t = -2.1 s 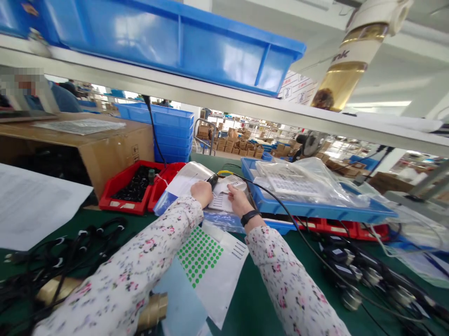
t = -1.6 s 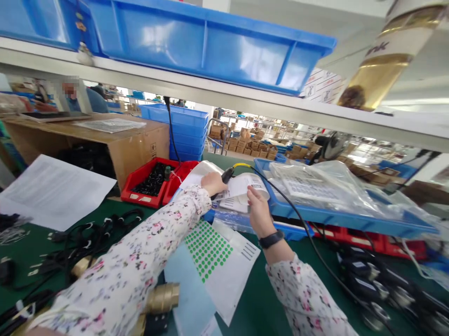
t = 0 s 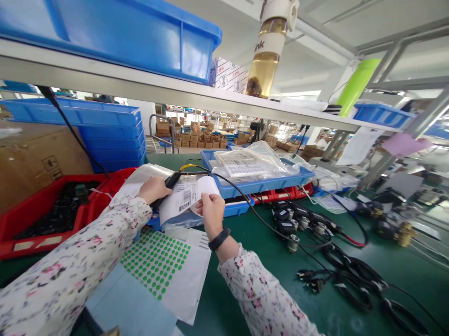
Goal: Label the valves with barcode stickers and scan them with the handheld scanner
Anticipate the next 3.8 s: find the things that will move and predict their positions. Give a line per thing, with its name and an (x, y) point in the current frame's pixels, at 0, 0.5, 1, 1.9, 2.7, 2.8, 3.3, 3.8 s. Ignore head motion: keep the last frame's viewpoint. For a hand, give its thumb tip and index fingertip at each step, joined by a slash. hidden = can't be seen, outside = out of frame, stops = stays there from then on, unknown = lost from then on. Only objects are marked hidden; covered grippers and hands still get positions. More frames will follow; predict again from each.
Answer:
white barcode label strip: (188, 199) (270, 285) (243, 270) (249, 262) (283, 279) (279, 271) (278, 256) (281, 254)
silver valve with black actuator: (288, 233) (288, 236) (289, 240) (284, 223) (288, 226) (288, 224) (279, 229) (276, 229)
black electric screwdriver with yellow cord: (168, 184) (162, 192) stops
left hand: (169, 191)/(160, 189) (251, 230)/(246, 241) (248, 263)/(235, 251) (249, 222)/(249, 221) (264, 241)/(260, 243) (264, 238)/(259, 239) (263, 230)/(253, 219) (268, 230)/(257, 220)
right hand: (201, 193)/(198, 203) (298, 266)/(300, 261) (297, 259)/(295, 254) (283, 231)/(291, 221) (290, 231)/(294, 220) (291, 232)/(295, 220) (278, 238)/(285, 221) (280, 237)/(287, 226)

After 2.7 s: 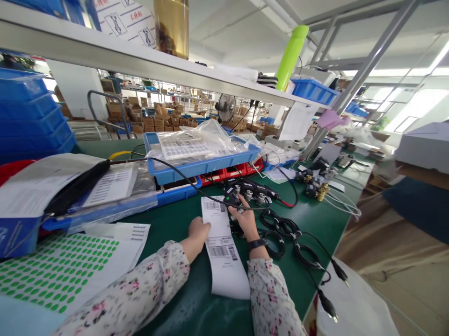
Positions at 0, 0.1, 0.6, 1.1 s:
white barcode label strip: (223, 250) (222, 244) (219, 231) (222, 229)
silver valve with black actuator: (234, 202) (234, 200) (225, 206) (224, 206)
left hand: (209, 220)/(206, 222) (210, 217)/(207, 219) (205, 210)/(199, 201) (211, 209)/(205, 201)
right hand: (231, 207)/(238, 196) (231, 208)/(239, 196) (220, 215)/(229, 198) (224, 214)/(231, 202)

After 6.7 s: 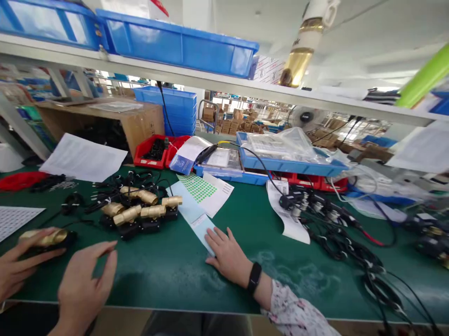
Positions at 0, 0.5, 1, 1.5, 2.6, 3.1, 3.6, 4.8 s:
light blue backing paper strip: (196, 219) (225, 219) (214, 210) stops
brass valve with black actuator: (46, 241) (46, 241) (71, 239) (92, 238) (145, 259) (169, 226) (174, 226) (173, 224)
left hand: (117, 249)/(123, 236) (154, 221)/(154, 207) (127, 220)/(127, 205) (103, 239)/(105, 225) (31, 227)/(25, 220) (142, 162)/(147, 152) unknown
right hand: (206, 262)/(204, 237) (250, 238)/(245, 222) (169, 211)/(162, 198) (149, 230)/(140, 218) (160, 268)/(145, 250) (180, 231)/(175, 218) (176, 230)/(179, 220) (179, 230)/(176, 215)

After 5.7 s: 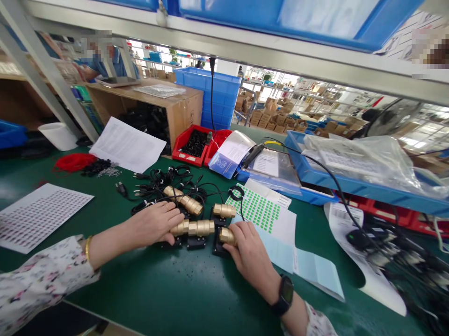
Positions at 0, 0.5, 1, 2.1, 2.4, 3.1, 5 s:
brass valve with black actuator: (224, 212) (224, 212) (224, 212) (212, 210) (213, 209) (214, 209) (293, 276)
brass valve with black actuator: (201, 229) (202, 231) (205, 230) (201, 231) (201, 231) (291, 326) (291, 326)
brass valve with black actuator: (179, 229) (181, 226) (178, 224) (176, 223) (177, 224) (253, 321) (253, 321)
brass valve with black actuator: hidden hidden hidden hidden hidden (156, 213) (218, 298)
left hand: (177, 243)/(179, 224) (181, 237)/(178, 218) (169, 233)/(171, 209) (175, 236)/(175, 215) (176, 238)/(181, 212) (152, 223)/(149, 202) (199, 303)/(209, 269)
right hand: (228, 243)/(228, 232) (207, 242)/(214, 228) (206, 240)/(216, 233) (201, 247)/(207, 203) (197, 249)/(200, 202) (222, 197)/(212, 201) (286, 242)/(270, 241)

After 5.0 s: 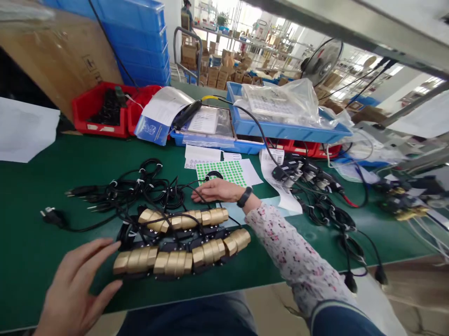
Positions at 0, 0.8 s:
left hand: (111, 274)/(116, 242) (87, 265)/(96, 241)
right hand: (204, 193)/(198, 195) (237, 253)/(234, 239)

